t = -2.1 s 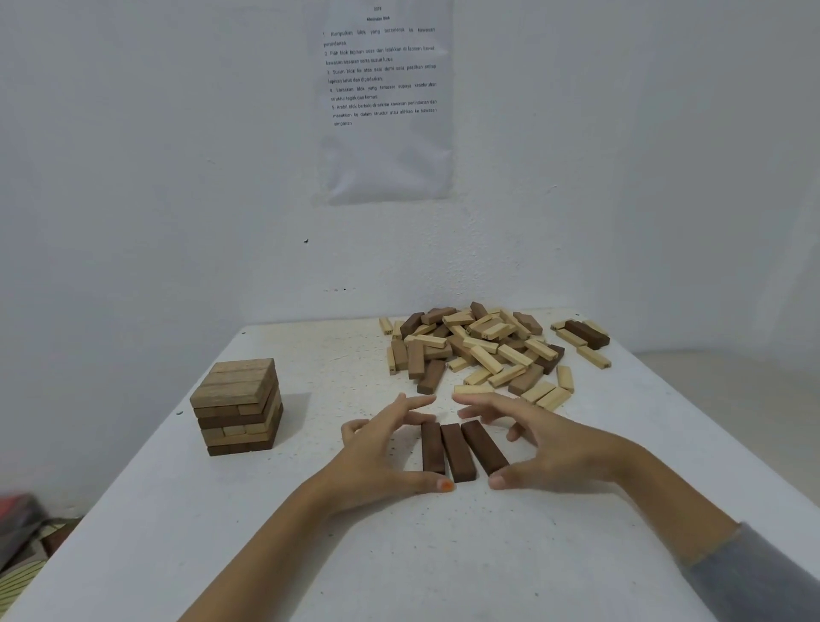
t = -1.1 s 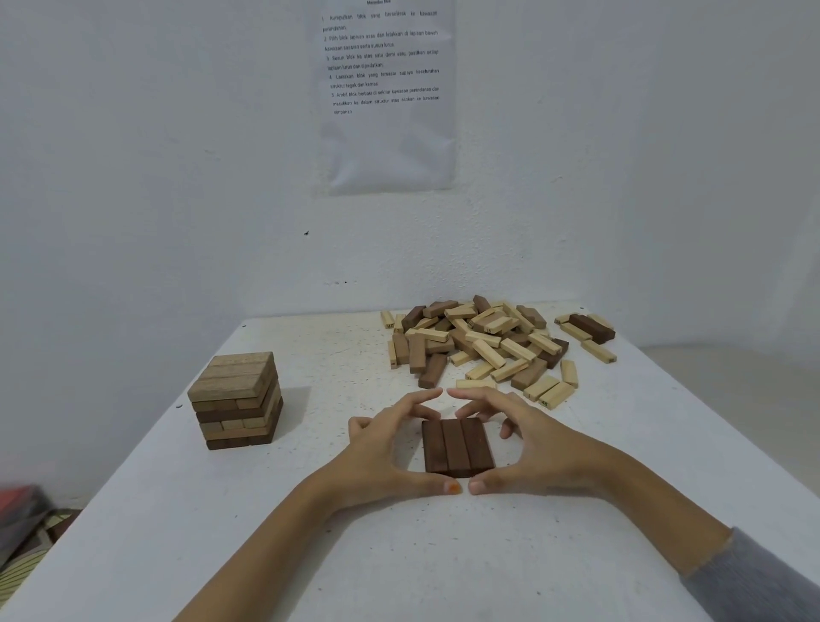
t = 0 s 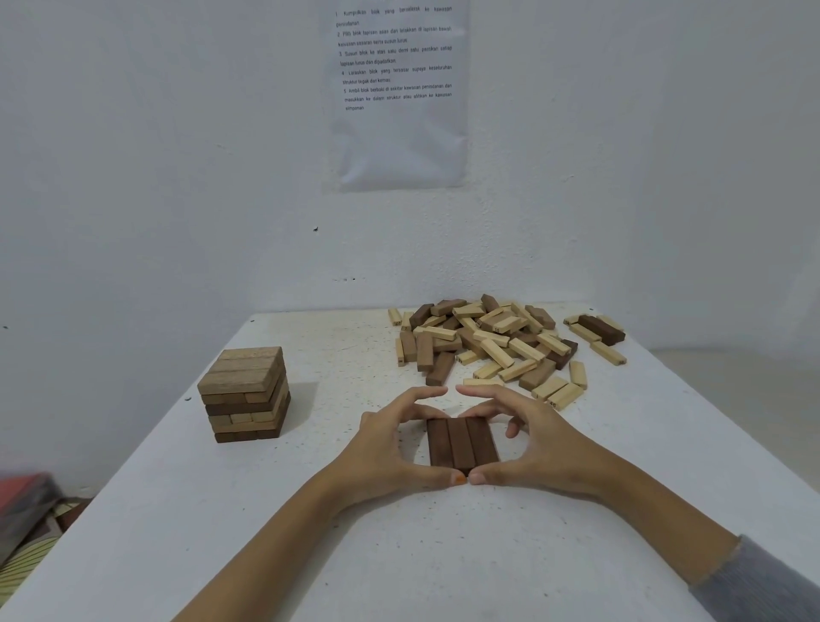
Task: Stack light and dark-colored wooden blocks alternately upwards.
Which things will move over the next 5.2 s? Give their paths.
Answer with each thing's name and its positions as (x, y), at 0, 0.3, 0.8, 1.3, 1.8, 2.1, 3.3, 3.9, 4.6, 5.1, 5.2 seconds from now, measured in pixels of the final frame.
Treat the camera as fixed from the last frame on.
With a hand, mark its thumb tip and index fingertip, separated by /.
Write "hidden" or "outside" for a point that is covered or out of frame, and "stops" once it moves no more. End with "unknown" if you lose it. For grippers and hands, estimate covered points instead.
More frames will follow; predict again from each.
dark brown wooden block: (439, 444) (440, 444) (439, 443) (435, 434) (350, 374) (257, 323) (216, 357) (219, 361) stops
dark brown wooden block: (461, 444) (461, 443) (461, 444) (458, 435) (377, 373) (283, 323) (236, 355) (238, 359) stops
dark brown wooden block: (483, 442) (483, 442) (483, 442) (482, 434) (406, 372) (313, 322) (260, 355) stops
left hand: (465, 477)/(449, 390) (464, 478)/(447, 388) (460, 477)/(446, 385) (454, 466)/(443, 365) (378, 414)/(364, 289) (278, 357)/(276, 249) (226, 378)/(240, 307) (225, 390)/(240, 310) (228, 388)/(242, 316) (183, 272)/(198, 236) (215, 251)/(220, 225)
right hand: (467, 478)/(458, 387) (466, 478)/(458, 390) (465, 480)/(457, 386) (464, 477)/(455, 380) (383, 418)/(376, 318) (283, 359)/(288, 266) (226, 382)/(245, 311) (224, 390)/(247, 309) (228, 387)/(250, 311) (289, 261)/(300, 244) (321, 239)/(323, 232)

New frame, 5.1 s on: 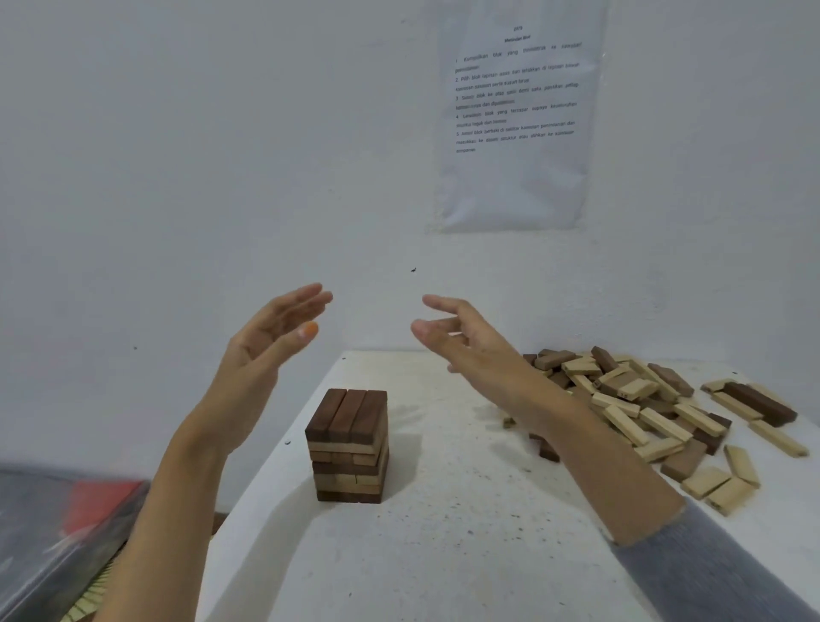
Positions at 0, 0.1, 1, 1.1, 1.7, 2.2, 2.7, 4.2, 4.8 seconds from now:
medium brown wooden block: (514, 403) (514, 403) (514, 403) (515, 400) (510, 393) (506, 336) (510, 332) (568, 540) (571, 542)
medium brown wooden block: (555, 359) (555, 359) (555, 359) (555, 359) (555, 359) (555, 359) (557, 358) (606, 548) (606, 548)
medium brown wooden block: (537, 415) (537, 415) (537, 415) (539, 410) (578, 392) (651, 326) hidden (654, 518) (631, 549)
left hand: (314, 330)/(325, 289) (346, 310)/(350, 281) (507, 389)/(521, 385) (507, 390)/(511, 385) (515, 393)/(507, 405) (510, 321)/(515, 340) (516, 314)/(521, 330) (575, 512)/(573, 502) (605, 611)/(594, 488)
right hand: (419, 321)/(419, 296) (453, 298)/(447, 286) (538, 401)/(539, 387) (526, 406)/(541, 387) (567, 397)/(576, 371) (629, 344)/(638, 348) (546, 365)/(546, 351) (604, 458)/(595, 475) (613, 503)/(612, 502)

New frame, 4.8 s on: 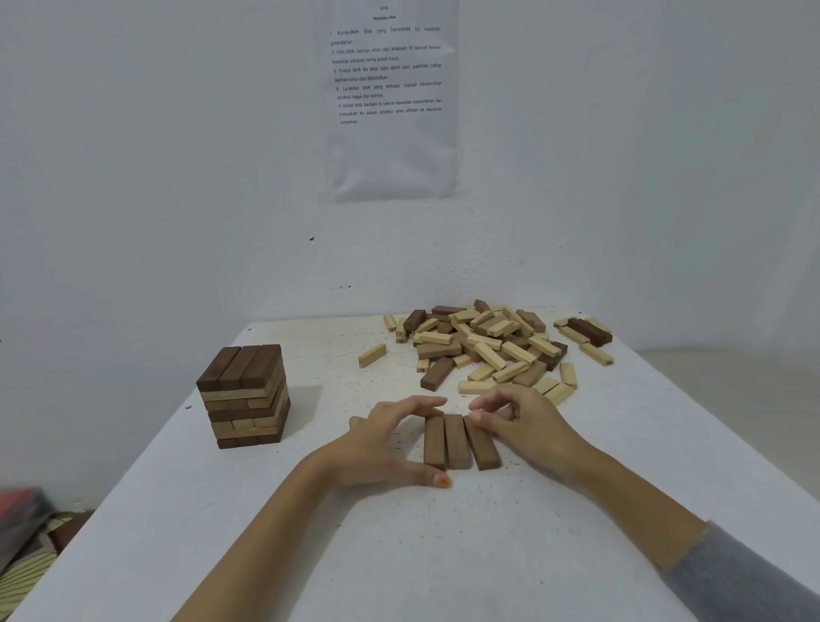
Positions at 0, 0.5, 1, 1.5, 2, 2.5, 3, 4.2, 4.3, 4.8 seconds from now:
medium brown wooden block: (434, 442) (437, 440) (437, 442) (437, 445) (450, 456) (460, 456) stops
medium brown wooden block: (482, 442) (478, 440) (479, 439) (479, 441) (458, 423) (455, 421) stops
left hand: (451, 481)/(452, 399) (457, 470)/(446, 393) (457, 471)/(447, 394) (433, 462)/(444, 396) (467, 462)/(444, 383) (449, 465)/(419, 408) (456, 467)/(418, 402) (449, 466)/(440, 435) (449, 468)/(440, 435) (446, 471)/(430, 408)
right hand: (468, 410)/(468, 410) (475, 469)/(457, 385) (467, 470)/(455, 385) (472, 442)/(467, 383) (463, 469)/(442, 394) (468, 462)/(481, 398) (475, 463)/(481, 394) (469, 466)/(457, 437) (470, 464)/(457, 437) (468, 467)/(463, 407)

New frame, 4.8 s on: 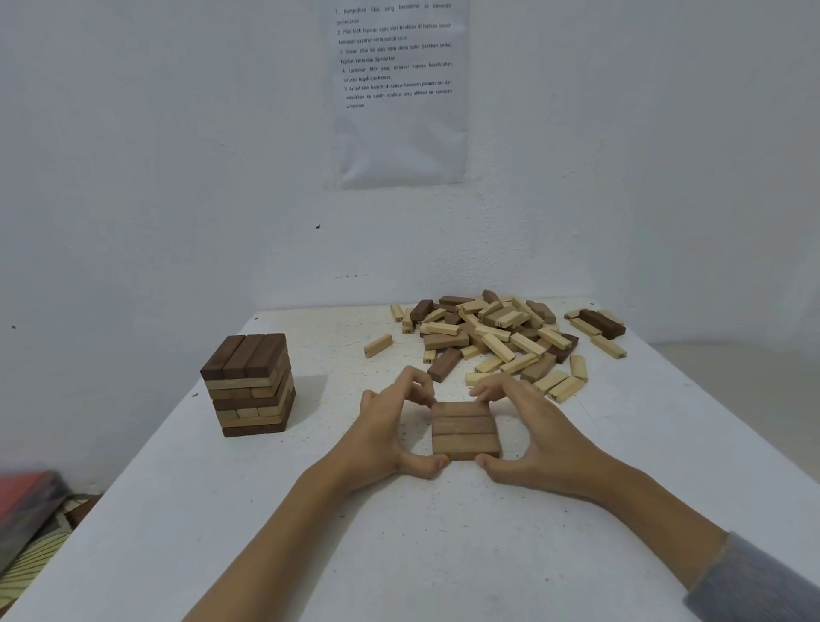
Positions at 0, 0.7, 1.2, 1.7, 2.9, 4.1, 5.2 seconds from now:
medium brown wooden block: (465, 446) (420, 376) (255, 315) (239, 346) (237, 358) stops
medium brown wooden block: (464, 426) (419, 353) (259, 298) (245, 331) (244, 341) stops
medium brown wooden block: (461, 409) (418, 334) (264, 286) (253, 321) (252, 330) stops
left hand: (451, 463)/(436, 399) (394, 391)/(370, 312) (233, 323)/(209, 264) (221, 352)/(207, 308) (153, 301)/(191, 291) (182, 325)/(192, 295) (455, 344)/(470, 336)
right hand: (474, 460)/(469, 399) (434, 400)/(445, 310) (276, 328)/(292, 254) (255, 352)/(276, 293) (260, 349)/(292, 295) (295, 340)/(320, 295) (543, 344)/(521, 343)

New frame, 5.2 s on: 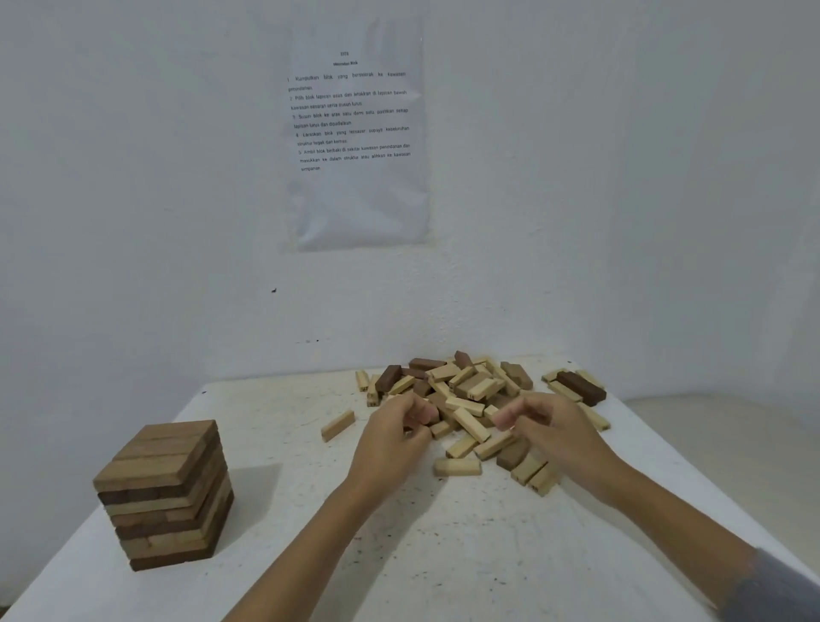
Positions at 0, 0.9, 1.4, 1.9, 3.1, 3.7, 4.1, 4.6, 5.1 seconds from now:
medium brown wooden block: hidden (443, 408) (445, 400) (428, 378) (444, 386) (417, 482) (397, 544) (393, 550) (401, 545)
medium brown wooden block: (516, 376) (516, 376) (516, 376) (516, 376) (501, 355) (457, 493) (420, 546) stops
medium brown wooden block: hidden (478, 380) (505, 389) (549, 372) (539, 355) (491, 450) (460, 509) (448, 537) (448, 541)
left hand: (422, 427)/(438, 419) (459, 406)/(441, 381) (464, 418)/(448, 386) (431, 367)/(428, 350) (442, 357)/(455, 372) (417, 460)/(423, 450) (398, 517)/(399, 498) (404, 597)/(404, 485) (421, 585)/(405, 477)
right hand: (520, 425)/(495, 427) (459, 395)/(472, 366) (507, 371)/(504, 367) (530, 348)/(532, 353) (513, 356)/(530, 367) (447, 447)/(448, 453) (430, 474)/(421, 478) (445, 493)/(438, 483) (430, 590)/(417, 469)

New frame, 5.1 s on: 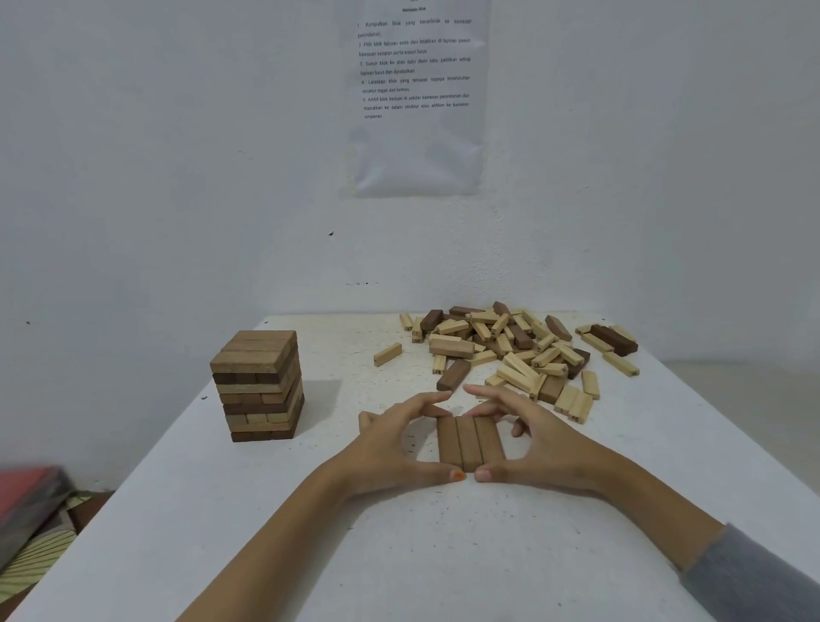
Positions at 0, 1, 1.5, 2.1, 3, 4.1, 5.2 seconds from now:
medium brown wooden block: (448, 441) (450, 444) (450, 444) (448, 444) (447, 442) (233, 311) (232, 341)
medium brown wooden block: (469, 442) (470, 445) (470, 447) (469, 446) (468, 443) (254, 310) (248, 339)
medium brown wooden block: (489, 440) (490, 443) (492, 444) (489, 444) (490, 441) (279, 311) (269, 338)
left hand: (465, 470)/(452, 391) (473, 475)/(459, 388) (465, 477)/(457, 392) (465, 476)/(456, 389) (465, 479)/(459, 385) (244, 340)/(265, 254) (236, 364)/(256, 300)
right hand: (472, 474)/(464, 384) (478, 474)/(467, 382) (485, 476)/(466, 392) (478, 479)/(466, 386) (480, 481)/(471, 393) (245, 347)/(270, 264) (241, 365)/(261, 298)

